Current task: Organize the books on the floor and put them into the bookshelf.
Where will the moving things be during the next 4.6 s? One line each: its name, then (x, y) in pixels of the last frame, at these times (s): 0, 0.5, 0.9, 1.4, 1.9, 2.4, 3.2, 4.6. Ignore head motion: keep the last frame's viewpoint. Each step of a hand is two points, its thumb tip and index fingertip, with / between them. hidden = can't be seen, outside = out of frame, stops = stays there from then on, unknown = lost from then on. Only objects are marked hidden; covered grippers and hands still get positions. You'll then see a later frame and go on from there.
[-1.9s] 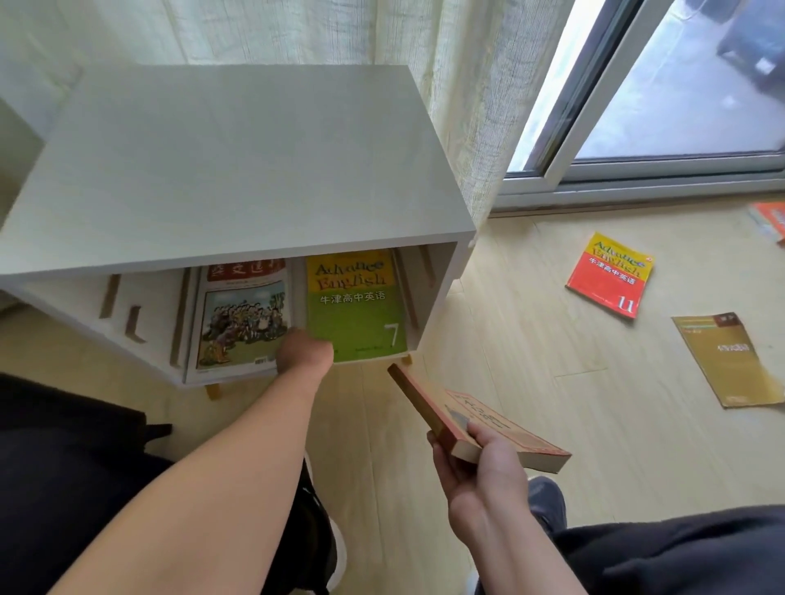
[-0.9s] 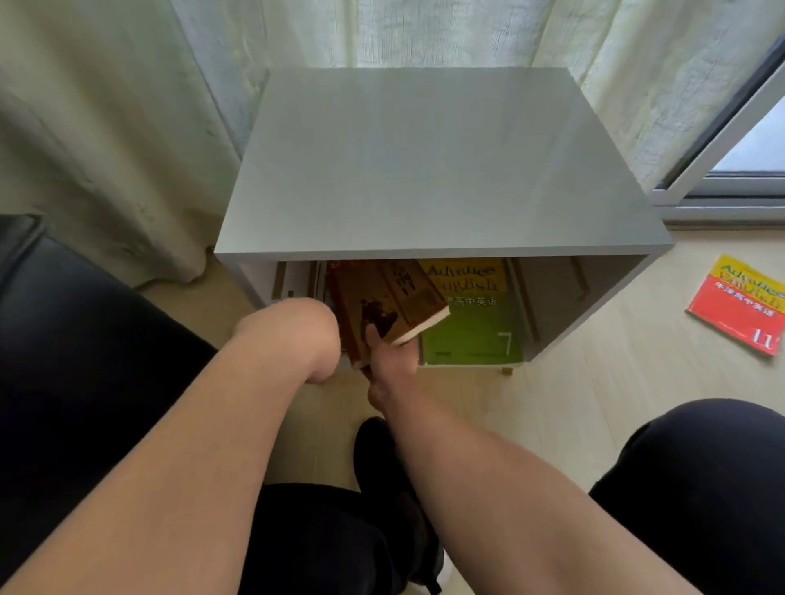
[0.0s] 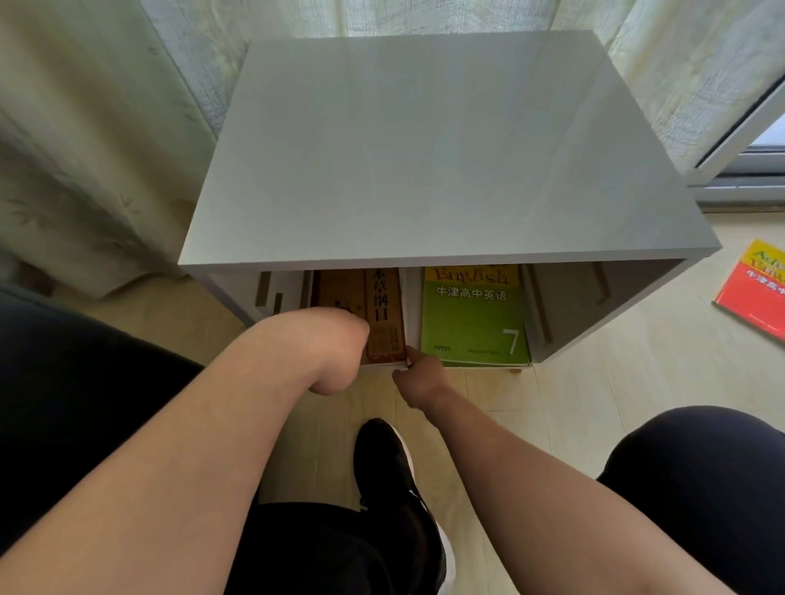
red Advance with English 11 book: (757, 288) (757, 288) (757, 288) (757, 288) (757, 288) (757, 288) (757, 288) (760, 306)
left hand: (333, 362)/(356, 340) (539, 361)/(543, 355) outside outside outside outside outside outside/(781, 352)
right hand: (400, 372)/(397, 348) (545, 410)/(529, 408) outside outside outside outside outside outside

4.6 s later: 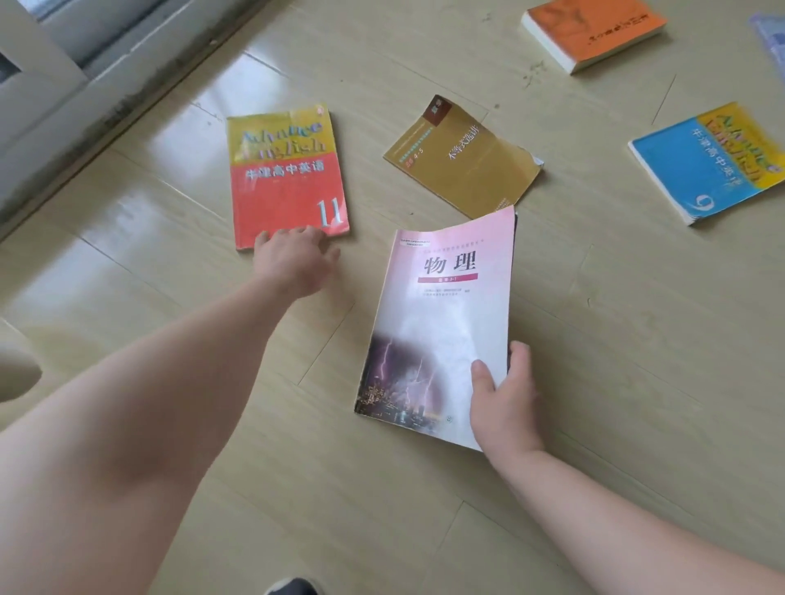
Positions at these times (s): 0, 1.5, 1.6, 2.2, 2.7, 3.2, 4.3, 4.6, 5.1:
pink physics textbook: (442, 325) hidden outside hidden hidden hidden outside outside hidden
red Advance with English 11 book: (287, 178) outside outside outside outside outside outside outside outside

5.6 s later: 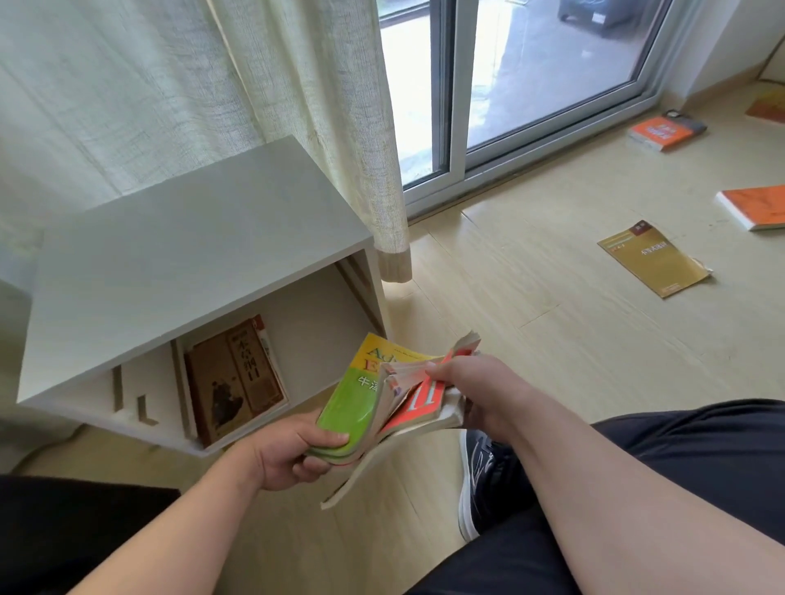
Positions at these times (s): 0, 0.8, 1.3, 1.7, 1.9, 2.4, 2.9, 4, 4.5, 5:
green Advance with English 7 book: (365, 395) (416, 381) (462, 361) (513, 264) (461, 165) (205, 144) (217, 136) (213, 140) (222, 148) (235, 191)
pink physics textbook: (405, 436) (475, 423) (543, 348) (587, 245) (501, 17) outside outside outside outside (188, 8)
red Advance with English 11 book: (420, 402) (481, 398) (523, 384) (455, 351) (538, 195) outside (316, 113) hidden hidden hidden
left hand: (351, 447)/(357, 422) (385, 423)/(385, 425) (445, 370)/(448, 389) (487, 264)/(468, 253) (424, 175)/(401, 163) (193, 178)/(154, 151) (162, 118)/(167, 125) (143, 106)/(162, 122) (209, 181)/(201, 175) (212, 236)/(202, 228)
right hand: (424, 375)/(424, 379) (451, 389)/(455, 386) (499, 368)/(502, 364) (530, 304)/(542, 288) (484, 205)/(509, 192) (272, 163)/(273, 111) (291, 178)/(310, 131) (277, 137)/(334, 109) (278, 175)/(300, 156) (307, 256)/(309, 216)

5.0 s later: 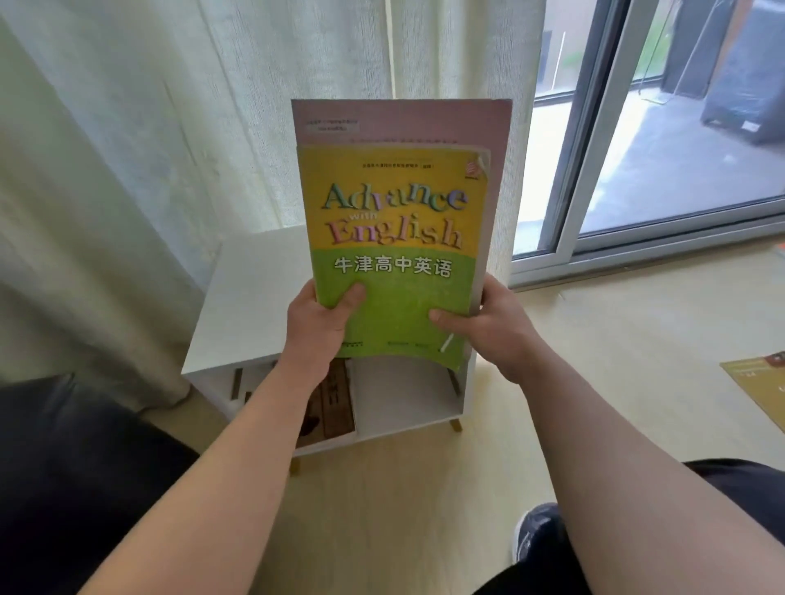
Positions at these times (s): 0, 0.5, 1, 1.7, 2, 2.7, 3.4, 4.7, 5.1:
green Advance with English 7 book: (392, 255) (398, 452) (391, 452) (404, 378) (411, 375) (427, 371) hidden hidden hidden
pink physics textbook: (402, 125) (381, 341) (388, 365) hidden hidden hidden hidden hidden hidden
left hand: (365, 286)/(353, 276) (378, 474)/(367, 472) (378, 473)/(375, 486) (394, 367)/(362, 391) (402, 366)/(371, 393) (542, 383)/(530, 387) outside unknown
right hand: (432, 318)/(440, 284) (455, 504)/(445, 470) (429, 489)/(433, 456) (444, 418)/(447, 420) (462, 425)/(460, 432) (623, 360)/(612, 361) outside unknown

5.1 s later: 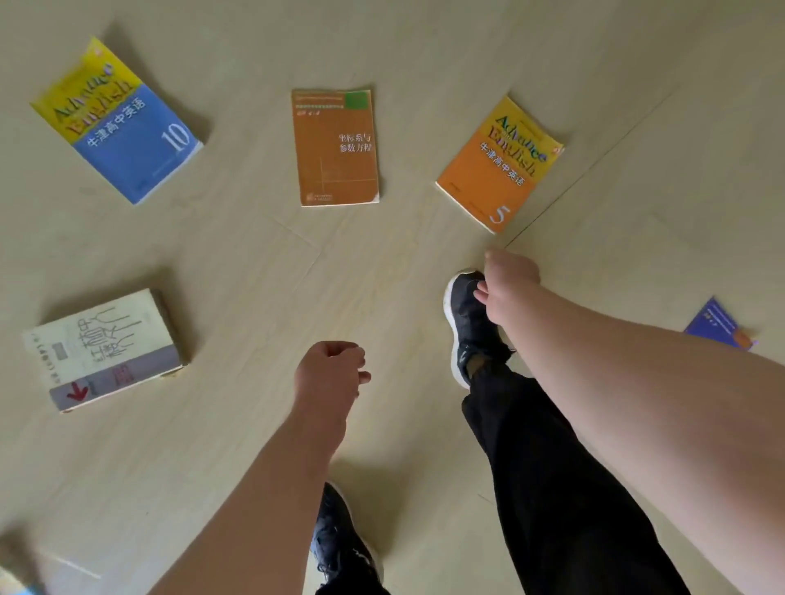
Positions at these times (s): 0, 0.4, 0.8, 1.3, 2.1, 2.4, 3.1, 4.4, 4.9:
orange Advance with English 5 book: (500, 164) (500, 164) (500, 163) (437, 117) (65, 128) (122, 129) outside outside outside
blue Advance with English 10 book: (119, 121) (119, 121) (119, 121) (119, 121) (119, 121) (41, 80) hidden outside outside
left hand: (355, 353)/(358, 348) (392, 227)/(393, 225) (384, 210)/(387, 207) (337, 233)/(339, 231) (66, 316)/(68, 315) (106, 309)/(113, 307) outside/(12, 322) outside outside

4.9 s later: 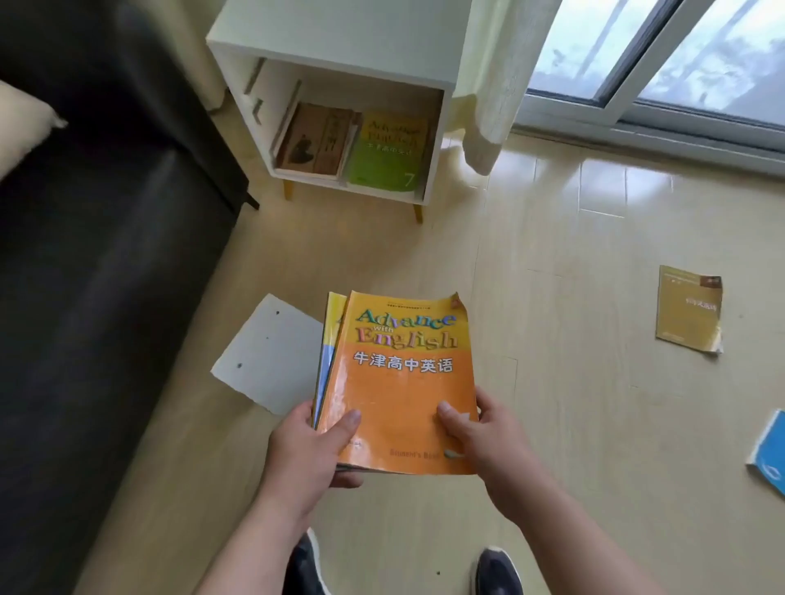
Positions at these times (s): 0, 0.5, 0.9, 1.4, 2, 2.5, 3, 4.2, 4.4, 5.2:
orange Advance with English 5 book: (402, 380) (369, 209) (363, 164) (379, 134) (403, 140) hidden hidden hidden hidden hidden
blue Advance with English 10 book: (329, 356) (323, 220) (318, 189) (355, 141) hidden hidden hidden hidden hidden hidden
left hand: (360, 413)/(353, 408) (310, 200)/(321, 220) (315, 177)/(320, 189) (349, 137)/(354, 143) (393, 201)/(390, 195) (606, 324)/(604, 325) outside outside outside outside
right hand: (440, 401)/(440, 386) (396, 239)/(399, 232) (382, 183)/(387, 168) (399, 148)/(410, 143) (454, 233)/(451, 232) (667, 385)/(676, 376) outside outside outside outside

